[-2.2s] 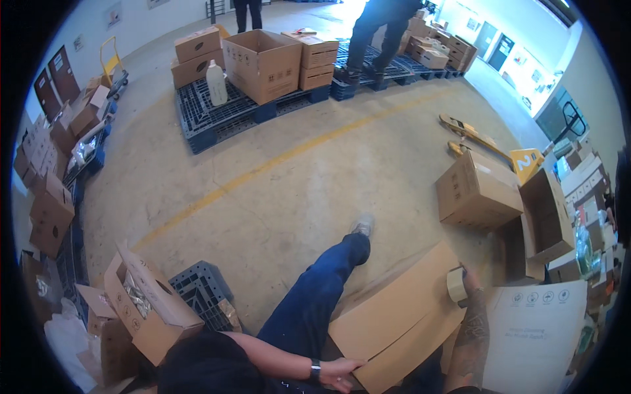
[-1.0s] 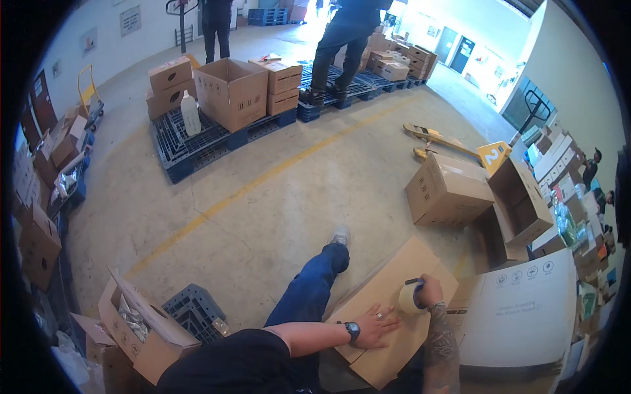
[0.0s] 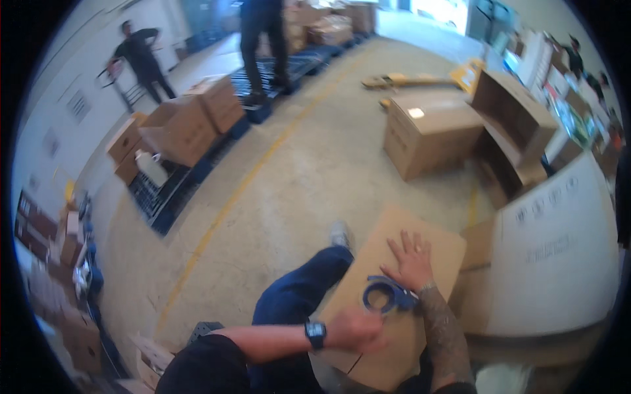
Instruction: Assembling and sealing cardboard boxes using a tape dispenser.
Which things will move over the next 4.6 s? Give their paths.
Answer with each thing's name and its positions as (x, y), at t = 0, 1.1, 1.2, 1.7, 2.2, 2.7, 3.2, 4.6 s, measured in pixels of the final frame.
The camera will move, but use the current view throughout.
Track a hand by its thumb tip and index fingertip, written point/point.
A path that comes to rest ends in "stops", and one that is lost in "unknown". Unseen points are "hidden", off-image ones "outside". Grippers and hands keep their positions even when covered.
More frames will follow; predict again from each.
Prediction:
blue tape dispenser with clear tape roll: (383, 296) (383, 296) (383, 296) (383, 296) (383, 296) (383, 303) (469, 234) (401, 322)
left hand: (387, 335)/(372, 328) (418, 241)/(397, 215) (418, 244)/(398, 216) (418, 241)/(395, 218) (419, 243)/(412, 222) (420, 244)/(411, 216) (421, 244)/(406, 219) (399, 248)/(403, 224)
right hand: (380, 268)/(390, 239) (432, 235)/(444, 230) (434, 235)/(444, 233) (432, 233)/(442, 236) (432, 235)/(443, 237) (385, 298)/(396, 289) (440, 245)/(443, 231) (396, 304)/(399, 307)

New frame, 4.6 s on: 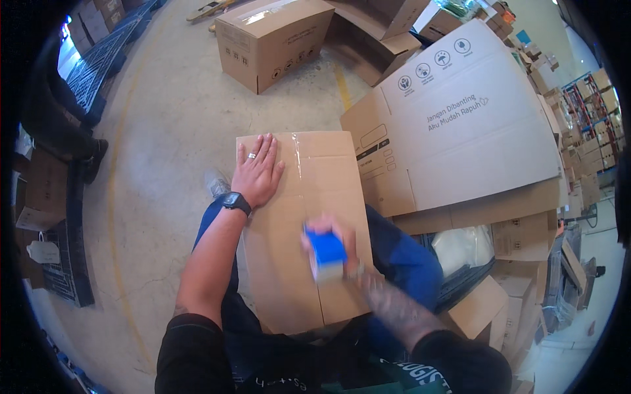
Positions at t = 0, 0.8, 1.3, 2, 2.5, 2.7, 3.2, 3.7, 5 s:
brown cardboard box: (302, 227) (305, 168) (311, 176) (313, 179) (304, 178) (303, 172) (302, 195) (307, 199) (307, 203)
blue tape dispenser with clear tape roll: (326, 254) (315, 226) (325, 288) (308, 259) (350, 248) (353, 238) (390, 281) (286, 74) (333, 313)
left hand: (281, 168)/(271, 140) (286, 255)/(284, 205) (283, 248)/(315, 212) (278, 251)/(304, 205) (282, 213)/(249, 185) (279, 213)/(250, 203) (259, 229)/(236, 215) (275, 148)/(258, 126) (257, 135)/(243, 120)
right hand: (310, 228)/(315, 230) (301, 212)/(308, 206) (315, 268)/(318, 268) (304, 243)/(297, 240) (343, 229)/(351, 225) (348, 220)/(352, 218) (365, 265)/(370, 255) (262, 72)/(269, 76) (324, 306)/(327, 301)

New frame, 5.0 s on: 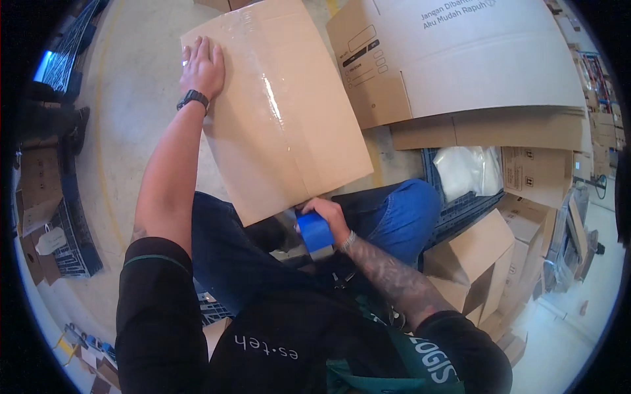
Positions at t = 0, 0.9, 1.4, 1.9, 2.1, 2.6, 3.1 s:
brown cardboard box: (281, 110) (280, 103) (279, 108) (307, 96) (294, 100) (279, 96) outside
blue tape dispenser with clear tape roll: (315, 234) (329, 224) (316, 231) (353, 199) (366, 197) (355, 196) (457, 86)
left hand: (217, 47)/(203, 37) (219, 54)/(194, 59) (219, 100)/(205, 90) (265, 136)/(253, 128) (250, 136)/(243, 129) (248, 139)/(256, 137) outside
right hand: (305, 226)/(307, 221) (307, 220)/(309, 217) (293, 232)/(290, 223) (336, 188)/(336, 187) (351, 181)/(353, 178) (340, 179)/(357, 160) (454, 26)/(533, 5)

